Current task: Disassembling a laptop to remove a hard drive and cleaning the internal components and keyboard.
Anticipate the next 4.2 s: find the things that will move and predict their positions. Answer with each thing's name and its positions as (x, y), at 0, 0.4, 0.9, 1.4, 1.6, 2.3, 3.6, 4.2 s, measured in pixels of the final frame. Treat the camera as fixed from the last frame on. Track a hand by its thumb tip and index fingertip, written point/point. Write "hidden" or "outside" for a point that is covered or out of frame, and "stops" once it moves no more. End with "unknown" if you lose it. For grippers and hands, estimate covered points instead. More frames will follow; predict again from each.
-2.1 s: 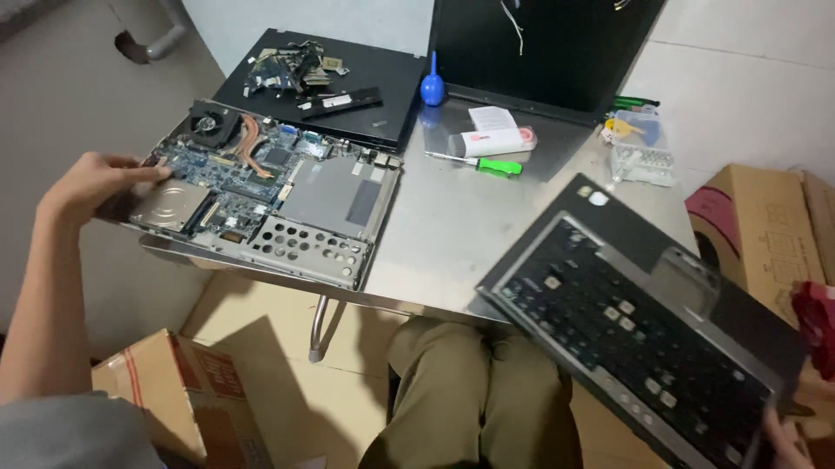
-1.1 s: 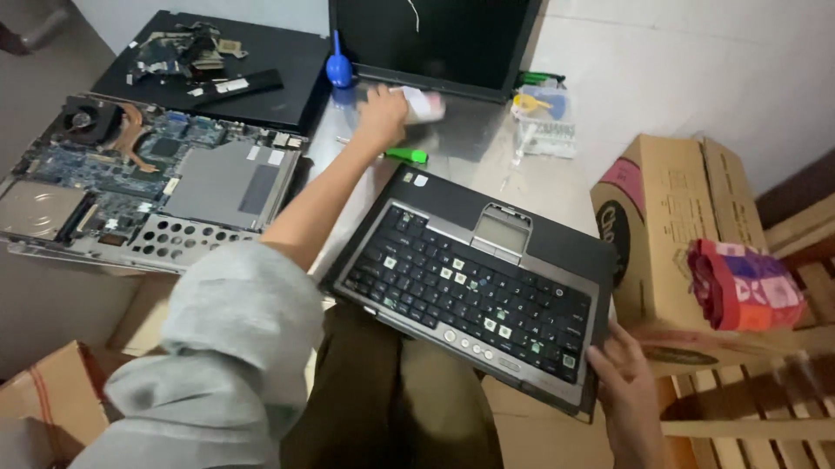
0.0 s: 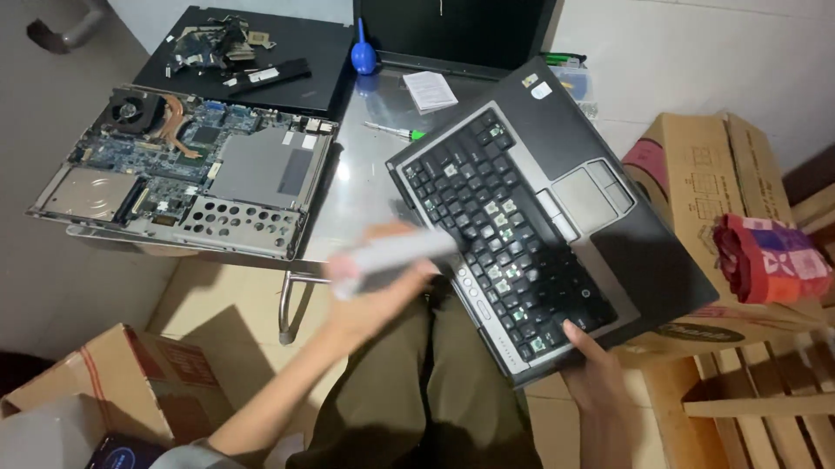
black laptop keyboard and palmrest assembly: (548, 224) (566, 209) (567, 203) (569, 207) (567, 209) (571, 212) (555, 216) (554, 214)
white and pink cleaning brush: (391, 258) (372, 168) (413, 243) (377, 203) (347, 170) (394, 179) (368, 116) (393, 113)
left hand: (429, 274)/(418, 233) (404, 188)/(392, 154) (433, 265)/(436, 223) (404, 220)/(401, 185) (385, 191)/(367, 148) (427, 207)/(419, 164) (402, 139)/(385, 95) (434, 141)/(412, 88)
right hand: (570, 330)/(570, 295) (580, 333)/(595, 298) (585, 333)/(595, 298) (585, 335)/(593, 296) (580, 341)/(597, 304) (582, 340)/(587, 305) (575, 344)/(588, 320) (574, 339)/(592, 304)

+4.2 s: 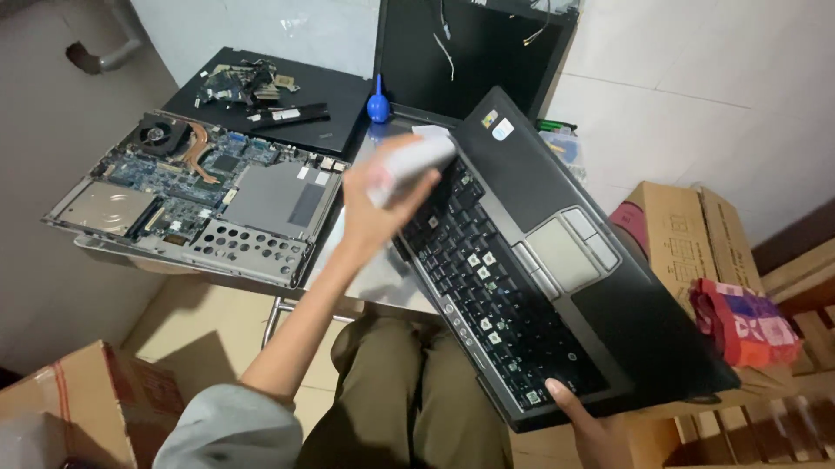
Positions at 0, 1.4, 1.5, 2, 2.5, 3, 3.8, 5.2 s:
black laptop keyboard and palmrest assembly: (541, 267) (546, 274) (540, 273) (533, 268) (537, 267) (544, 264) (550, 258) (554, 253)
white and pink cleaning brush: (410, 167) (437, 120) (422, 100) (422, 83) (434, 184) (429, 224) (404, 244) (410, 279)
left hand: (440, 192)/(426, 145) (469, 152)/(459, 103) (469, 130)/(456, 87) (467, 113)/(458, 108) (464, 198)/(446, 170) (459, 246)/(448, 206) (429, 260)/(417, 224) (421, 291)/(428, 259)
right hand: (555, 390)/(573, 356) (558, 394)/(578, 364) (556, 396)/(572, 366) (552, 394)/(563, 367) (553, 392)/(570, 358) (557, 388)/(578, 347) (561, 387)/(580, 346) (571, 374)/(586, 340)

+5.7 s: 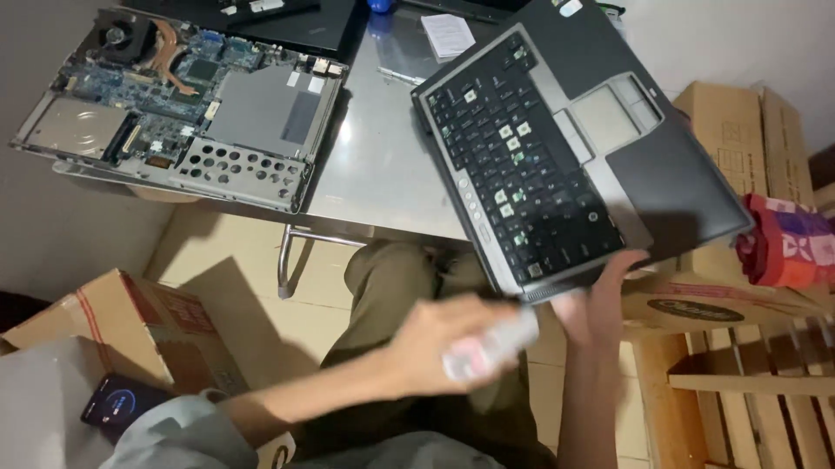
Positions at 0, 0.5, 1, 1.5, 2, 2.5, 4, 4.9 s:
black laptop keyboard and palmrest assembly: (571, 143) (567, 145) (565, 151) (569, 148) (572, 149) (585, 158) (552, 156) (554, 168)
white and pink cleaning brush: (489, 344) (468, 261) (474, 218) (469, 190) (463, 154) (485, 154) (567, 131) (699, 65)
left hand: (504, 352)/(508, 307) (483, 267)/(476, 233) (502, 235)/(489, 191) (512, 211)/(493, 180) (506, 174)/(488, 144) (529, 180)/(509, 142) (623, 164)/(604, 117) (734, 136)/(724, 59)
right hand: (615, 260)/(591, 226) (620, 285)/(640, 269) (626, 293)/(650, 272) (633, 312)/(650, 283) (649, 324)/(653, 285) (675, 307)/(657, 250) (618, 282)/(606, 246) (560, 288)/(585, 244)

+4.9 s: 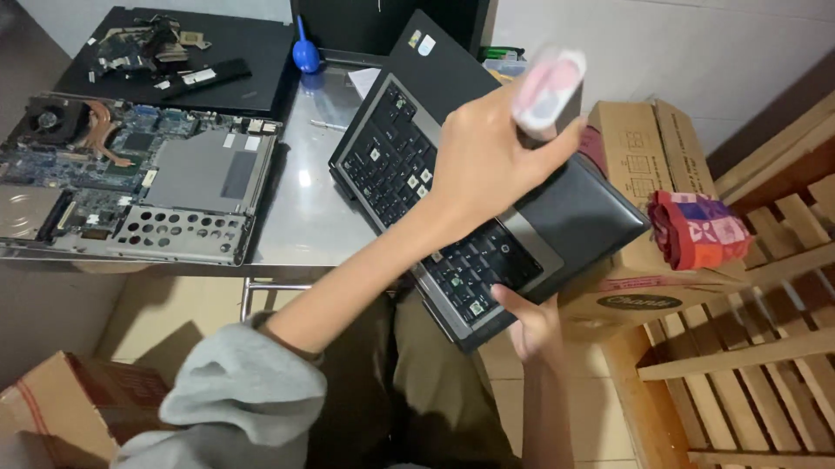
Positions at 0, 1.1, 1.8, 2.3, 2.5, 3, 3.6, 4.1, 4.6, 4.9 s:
black laptop keyboard and palmrest assembly: (476, 189) (521, 193) (529, 194) (458, 294) (445, 287) (466, 272) (494, 240) (490, 233) (513, 184) (513, 171)
white and pink cleaning brush: (548, 94) (488, 235) (413, 234) (241, 164) (292, 211) (319, 221) (358, 136) (292, 78) (353, 66) (391, 96)
left hand: (585, 145)/(566, 88) (500, 243)/(503, 192) (433, 255)/(437, 217) (257, 164)/(249, 154) (313, 217)/(297, 191) (341, 229)/(329, 197) (395, 163)/(371, 106) (338, 92)/(312, 49) (408, 96)/(376, 33) (441, 112)/(415, 63)
right hand: (499, 296)/(515, 253) (550, 296)/(550, 271) (563, 297)/(563, 273) (520, 355)/(502, 331) (527, 334)/(535, 309) (564, 308)/(544, 304) (588, 326)/(574, 303) (572, 337)/(580, 302) (573, 267)/(579, 241) (563, 235)/(585, 210)

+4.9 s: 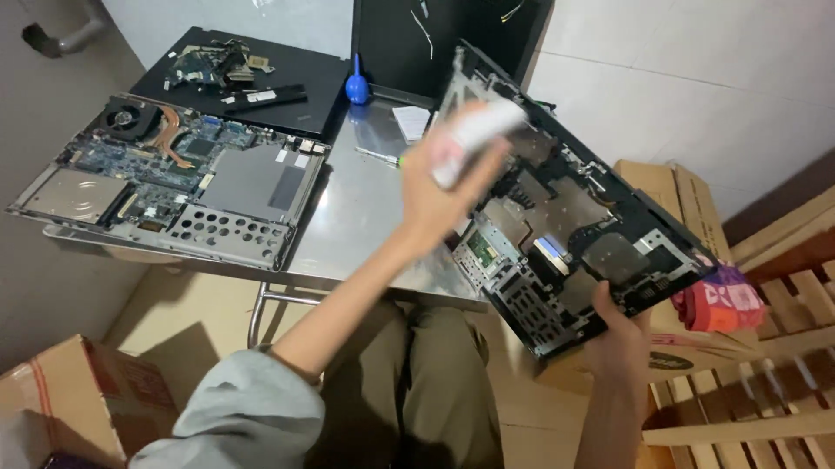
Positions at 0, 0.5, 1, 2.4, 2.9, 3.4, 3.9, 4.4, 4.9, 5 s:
black laptop keyboard and palmrest assembly: (555, 215) (551, 218) (543, 207) (542, 202) (545, 198) (555, 200) (553, 207) (557, 209) (550, 212) (550, 212)
white and pink cleaning brush: (472, 138) (437, 134) (396, 92) (376, 147) (381, 165) (393, 181) (390, 180) (407, 197) (447, 223) (469, 260)
left hand: (516, 157)/(498, 113) (479, 141)/(454, 114) (436, 103)/(411, 73) (416, 154)/(391, 135) (422, 174)/(402, 160) (416, 198)/(406, 168) (410, 197)/(411, 186) (424, 221)/(420, 200) (484, 249)/(471, 236) (496, 276)/(483, 265)
right hand: (600, 280)/(621, 259) (608, 267)/(618, 265) (605, 269)/(619, 249) (590, 270)/(609, 254) (598, 268)/(611, 254) (608, 274)/(613, 258) (610, 269)/(614, 273) (611, 272)/(613, 267) (600, 265)/(625, 269) (601, 261)/(622, 268)

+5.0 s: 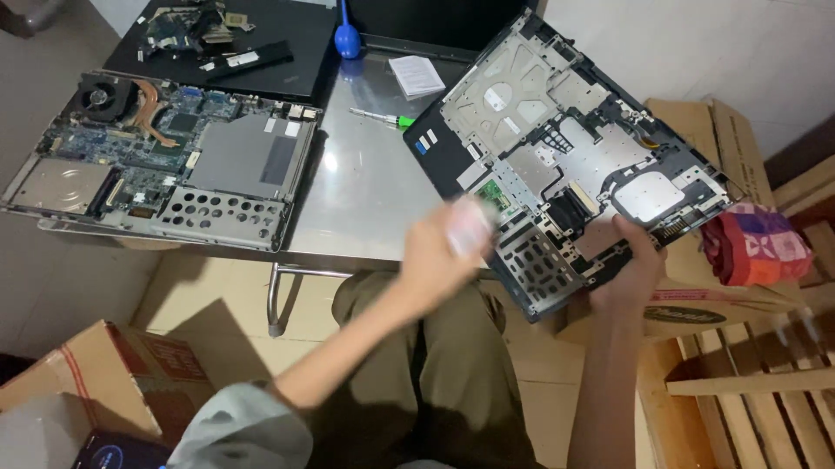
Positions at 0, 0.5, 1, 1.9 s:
white and pink cleaning brush: (470, 224) (478, 217) (483, 203) (494, 160)
left hand: (500, 240)/(486, 228) (505, 230)/(495, 207) (511, 217)/(494, 187) (527, 182)/(511, 150)
right hand: (618, 217)/(641, 224) (617, 213)/(617, 223) (620, 216)/(630, 219) (700, 270)/(650, 225)

